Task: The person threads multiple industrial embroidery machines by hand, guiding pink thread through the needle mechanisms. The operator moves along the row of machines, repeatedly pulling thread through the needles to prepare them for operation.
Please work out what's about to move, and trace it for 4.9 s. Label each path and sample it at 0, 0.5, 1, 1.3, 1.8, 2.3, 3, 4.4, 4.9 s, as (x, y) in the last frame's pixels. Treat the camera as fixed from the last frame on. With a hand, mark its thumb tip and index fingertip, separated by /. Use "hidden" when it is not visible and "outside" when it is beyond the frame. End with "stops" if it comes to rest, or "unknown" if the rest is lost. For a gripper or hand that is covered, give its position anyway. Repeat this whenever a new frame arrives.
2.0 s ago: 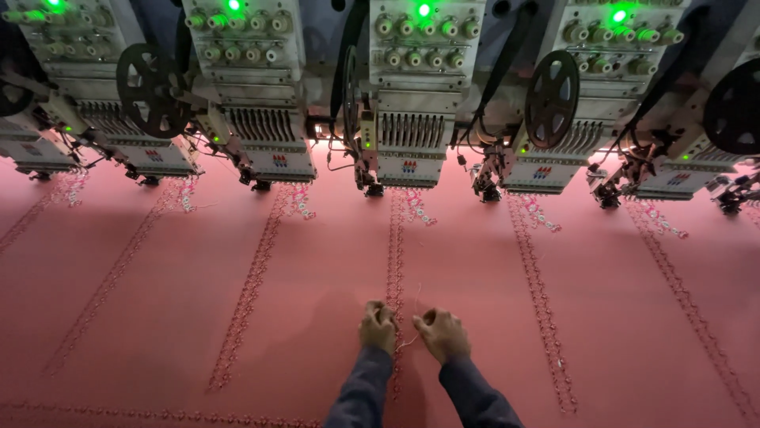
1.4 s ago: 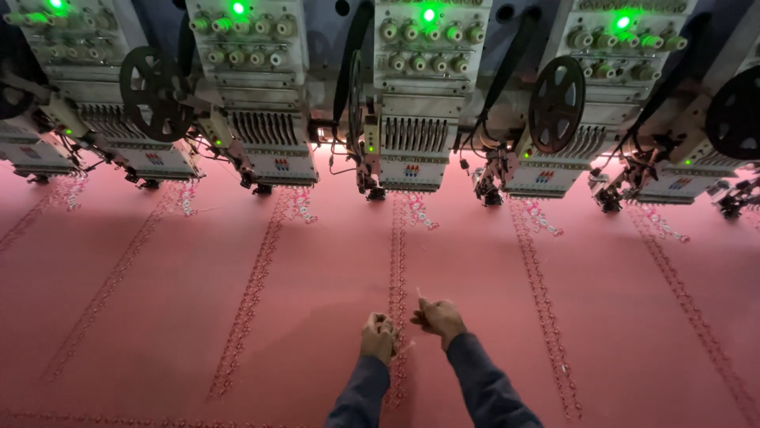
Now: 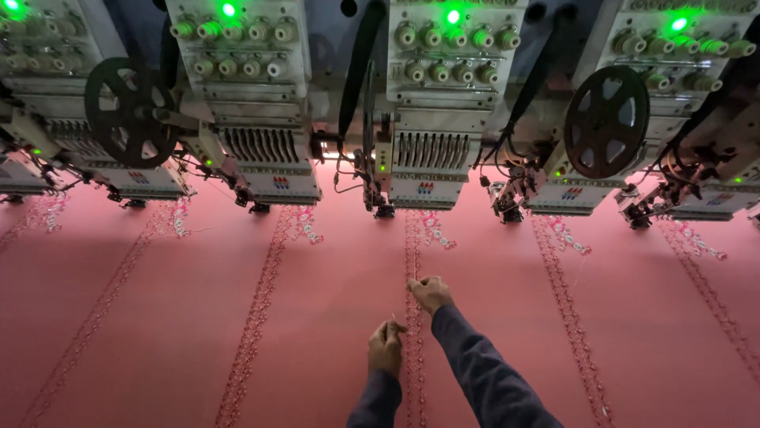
loose pink thread: (403, 311) (414, 299) (408, 304) (416, 320) (452, 315) (430, 286) (435, 274) (430, 268) (429, 269)
left hand: (392, 325)/(407, 332) (402, 300)/(409, 303) (396, 309)/(404, 309) (399, 308)/(406, 311) (445, 312)/(448, 324) (385, 269)/(393, 267) (411, 225)/(403, 223) (407, 224)/(414, 225) (423, 241)/(430, 242)
right hand: (409, 282)/(422, 297) (422, 276)/(411, 275) (419, 284)/(406, 276) (430, 306)/(423, 301) (462, 300)/(455, 290) (459, 282)/(454, 275) (453, 289)/(449, 279) (451, 289)/(445, 282) (450, 292)/(442, 285)

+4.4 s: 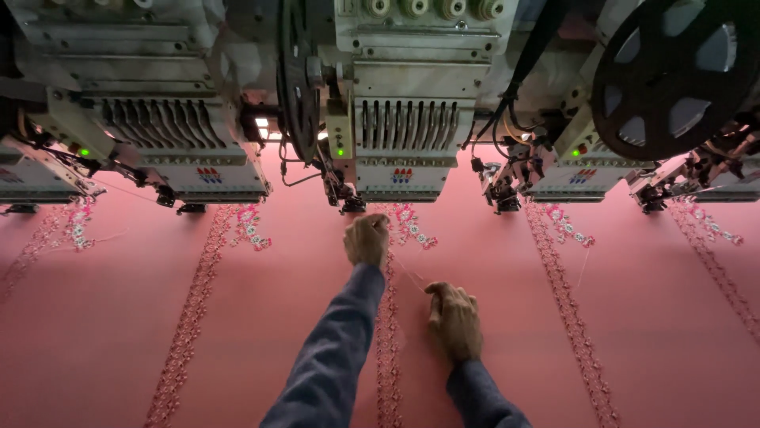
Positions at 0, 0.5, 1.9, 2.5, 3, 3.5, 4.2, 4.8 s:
loose pink thread: (410, 273) (409, 275) (395, 332) (391, 337) (400, 336) (406, 352) (410, 255) (403, 262)
left hand: (380, 219)/(388, 220) (400, 240)/(409, 241) (401, 347)/(395, 359) (407, 358)/(423, 358) (414, 355)/(418, 371) (415, 375)/(428, 377) (389, 222)/(384, 224) (378, 238)/(376, 240)
right hand: (436, 300)/(428, 291) (435, 303)/(425, 294) (399, 218)/(392, 223) (400, 194)/(397, 194) (405, 211)/(409, 199) (409, 205)/(409, 203) (430, 256)/(424, 251) (423, 258)/(418, 254)

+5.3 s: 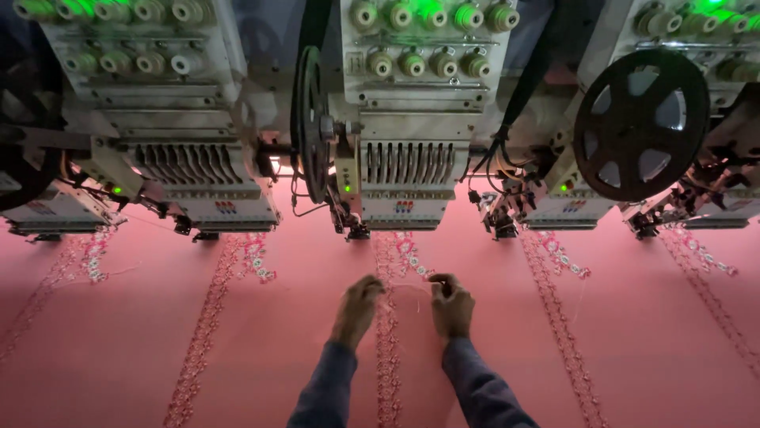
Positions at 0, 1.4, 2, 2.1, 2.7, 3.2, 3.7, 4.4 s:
loose pink thread: (406, 289) (385, 282) (371, 316) (372, 315) (369, 319) (387, 315) (387, 305) (365, 326)
left hand: (376, 285)/(385, 285) (380, 259)/(387, 264) (349, 290)/(361, 295) (353, 292)/(363, 295) (346, 273)/(359, 281) (377, 275)/(388, 270) (378, 307)/(385, 306) (352, 320)/(359, 294)
right hand: (436, 284)/(432, 280) (393, 281)/(396, 282) (383, 250)/(388, 245) (379, 243)/(387, 237) (385, 252)/(383, 250) (395, 279)/(394, 277) (388, 221)/(379, 217) (381, 371)/(382, 330)

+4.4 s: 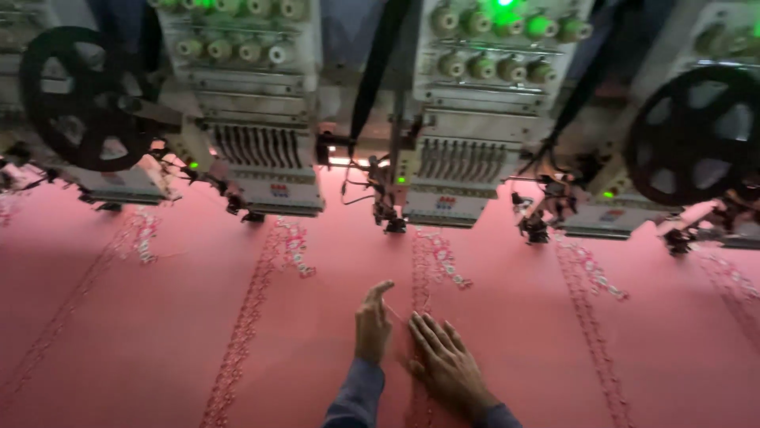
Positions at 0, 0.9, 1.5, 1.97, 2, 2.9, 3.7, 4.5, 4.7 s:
loose pink thread: (397, 315) (492, 350) (496, 358) (498, 346) (505, 345) (482, 324) (473, 290) hidden hidden
left hand: (384, 308)/(393, 284) (494, 349)/(478, 312) (491, 376)/(474, 338) (490, 344)/(483, 316) (491, 345)/(494, 323) (462, 280)/(467, 282) (473, 282)/(468, 284) (409, 264)/(409, 254) (413, 268)/(412, 262)
right hand: (411, 358)/(414, 319) (515, 367)/(510, 340) (527, 368)/(512, 350) (528, 370)/(517, 352) (530, 372)/(519, 353) (528, 370)/(517, 350) (527, 371)/(517, 352) (523, 374)/(512, 360) (523, 373)/(511, 360)

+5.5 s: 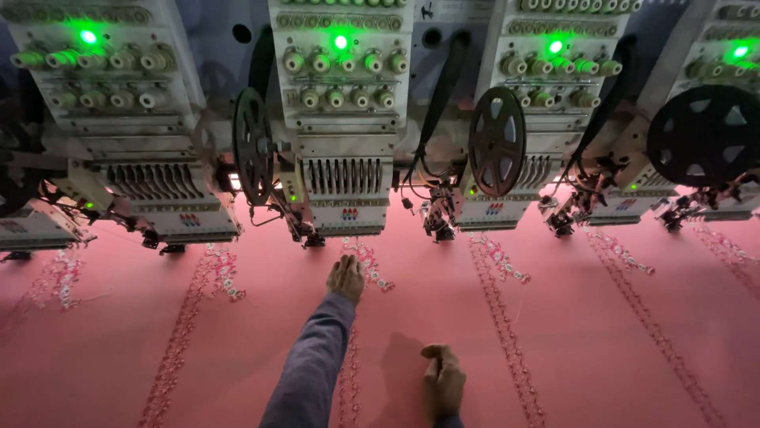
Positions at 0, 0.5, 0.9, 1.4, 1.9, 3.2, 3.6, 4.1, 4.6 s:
loose pink thread: hidden hidden hidden hidden (366, 272) (432, 313) (417, 321) (406, 307) (411, 302)
left hand: (359, 278)/(359, 260) (344, 271)/(350, 270) (368, 273)/(367, 270) (360, 274)/(358, 269) (359, 270)/(355, 268) (427, 308)/(425, 307) (396, 314)/(396, 309) (407, 313)/(400, 313) (407, 316)/(404, 311)
right hand: (440, 362)/(428, 350) (439, 364)/(427, 351) (438, 365)/(425, 352) (420, 331)/(415, 320) (365, 277)/(364, 272) (448, 320)/(444, 312) (434, 323)/(430, 321) (409, 302)/(407, 302) (420, 293)/(416, 291)

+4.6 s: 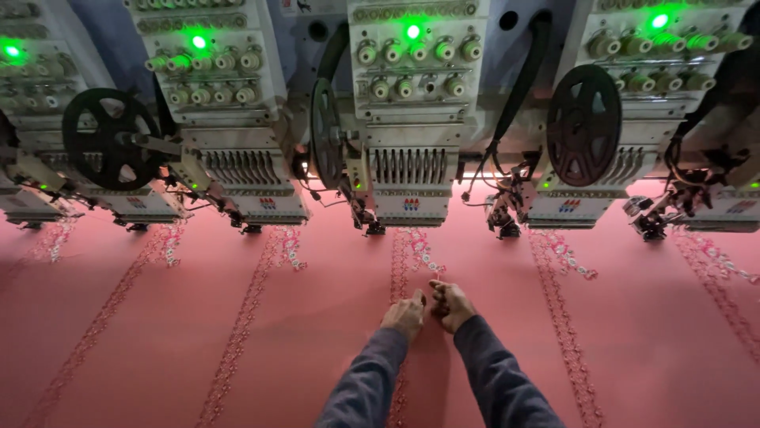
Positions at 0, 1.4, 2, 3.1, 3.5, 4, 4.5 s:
loose pink thread: (426, 296) (398, 296) (416, 293) (409, 280) (417, 277) (383, 325) (358, 365)
left hand: (422, 310)/(420, 304) (391, 301)/(393, 296) (405, 295)/(406, 296) (403, 278)/(406, 277) (412, 276)/(414, 275) (380, 324)/(381, 322) (333, 407)/(359, 371)
right hand: (435, 288)/(431, 285) (405, 289)/(417, 289) (431, 292)/(425, 295) (411, 285)/(407, 284) (424, 282)/(417, 278) (390, 332)/(384, 330) (384, 383)/(379, 343)

